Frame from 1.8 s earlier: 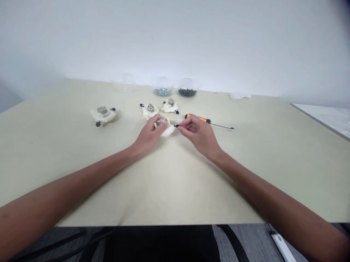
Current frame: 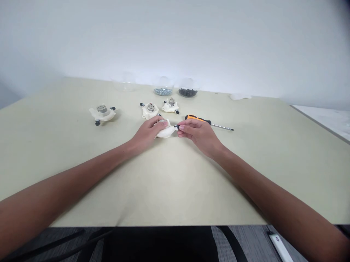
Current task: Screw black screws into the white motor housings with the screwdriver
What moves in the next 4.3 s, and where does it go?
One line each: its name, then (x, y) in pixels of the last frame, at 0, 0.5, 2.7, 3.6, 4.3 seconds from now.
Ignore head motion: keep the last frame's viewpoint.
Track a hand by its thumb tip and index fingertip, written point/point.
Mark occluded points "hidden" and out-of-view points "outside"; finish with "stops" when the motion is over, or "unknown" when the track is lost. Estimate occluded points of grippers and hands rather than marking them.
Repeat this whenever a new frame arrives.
orange and black screwdriver: (207, 122) (207, 122) hidden (192, 104) (208, 106)
white motor housing: (165, 130) (166, 132) (170, 139) stops
left hand: (168, 122)/(167, 128) (173, 133)/(171, 128) (173, 140)/(176, 139) stops

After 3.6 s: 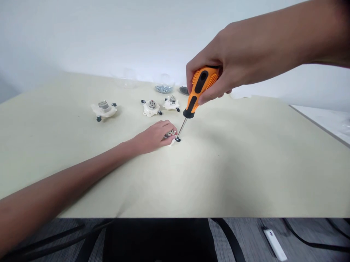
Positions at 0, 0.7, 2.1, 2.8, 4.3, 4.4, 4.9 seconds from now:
orange and black screwdriver: (194, 102) (209, 104) (204, 105) (203, 127) (208, 129) stops
white motor housing: (171, 137) (170, 136) (171, 136) (164, 126) (166, 131) (167, 131) (170, 131)
left hand: (175, 136)/(177, 136) (173, 136)/(176, 135) (173, 136)/(175, 135) (171, 120)/(171, 121) (173, 123)/(172, 128) (174, 123)/(173, 128) (169, 140)/(165, 118)
right hand: (200, 102)/(198, 91) (217, 94)/(214, 96) (227, 80)/(223, 86) (203, 128)/(205, 123) (180, 127)/(180, 129) (179, 128)/(181, 129) (180, 132)/(177, 128)

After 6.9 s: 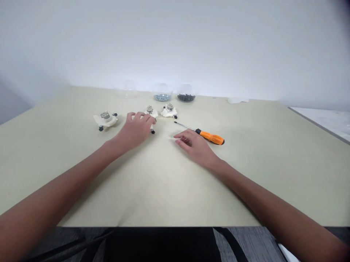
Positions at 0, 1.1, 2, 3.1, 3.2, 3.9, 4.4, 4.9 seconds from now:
white motor housing: (144, 127) (133, 116) stops
white motor housing: (106, 120) hidden (183, 153) (166, 146) stops
right hand: (178, 141)/(174, 139) (179, 141)/(175, 143) (188, 133)/(182, 129) (179, 145)/(178, 145) (179, 144)/(178, 145) (179, 144)/(180, 144) (179, 140)/(181, 143) (176, 142)/(175, 139)

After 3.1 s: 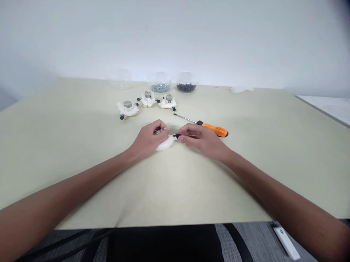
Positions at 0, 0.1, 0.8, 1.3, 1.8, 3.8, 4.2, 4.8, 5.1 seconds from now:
orange and black screwdriver: (203, 125) (203, 125) (203, 125) (203, 125) (203, 125) hidden hidden (178, 86) (177, 88)
white motor housing: (165, 140) (165, 141) (166, 139) (166, 139) (165, 138) (160, 134) stops
left hand: (169, 130)/(166, 135) (169, 130)/(167, 135) (167, 129)/(165, 134) (169, 128)/(167, 133) (166, 128)/(164, 132) stops
right hand: (180, 138)/(178, 139) (179, 137)/(178, 138) (180, 137)/(181, 138) (179, 134)/(182, 136) (177, 135)/(174, 132) unknown

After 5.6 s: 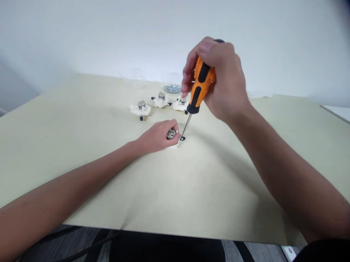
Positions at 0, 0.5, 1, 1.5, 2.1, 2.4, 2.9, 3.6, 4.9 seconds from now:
orange and black screwdriver: (197, 95) (209, 99) (204, 98) (203, 100) (213, 100) (212, 100) (206, 101) (212, 98) (206, 98)
right hand: (199, 48)/(202, 69) (215, 94)/(216, 86) (208, 98)/(211, 84) (200, 101)/(212, 88) (212, 90)/(220, 91) (225, 96)/(216, 87) (211, 102)/(209, 90) (217, 97)/(215, 91) (212, 79)/(215, 91)

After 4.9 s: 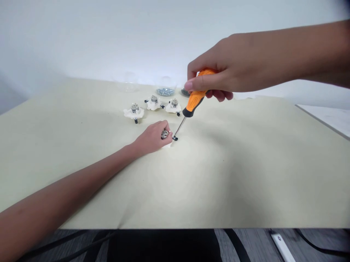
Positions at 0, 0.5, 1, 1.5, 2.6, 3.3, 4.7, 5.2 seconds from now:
orange and black screwdriver: (193, 102) (201, 104) (196, 105) (201, 103) (196, 106) (218, 128) (219, 137) (219, 137)
white motor housing: (166, 138) (166, 138) (167, 138) (166, 137) (167, 139) (163, 134) (163, 139) (165, 149)
left hand: (171, 135)/(168, 135) (171, 134)/(169, 135) (172, 135)/(169, 135) (170, 134)/(168, 133) (171, 136)/(169, 136) (168, 126)/(166, 130) (170, 129)/(169, 135) unknown
right hand: (195, 88)/(201, 96) (212, 96)/(205, 95) (198, 109)/(200, 101) (206, 92)/(212, 79) (198, 110)/(201, 96) (225, 133)/(225, 126) (182, 133)/(178, 132) (184, 145)/(170, 141)

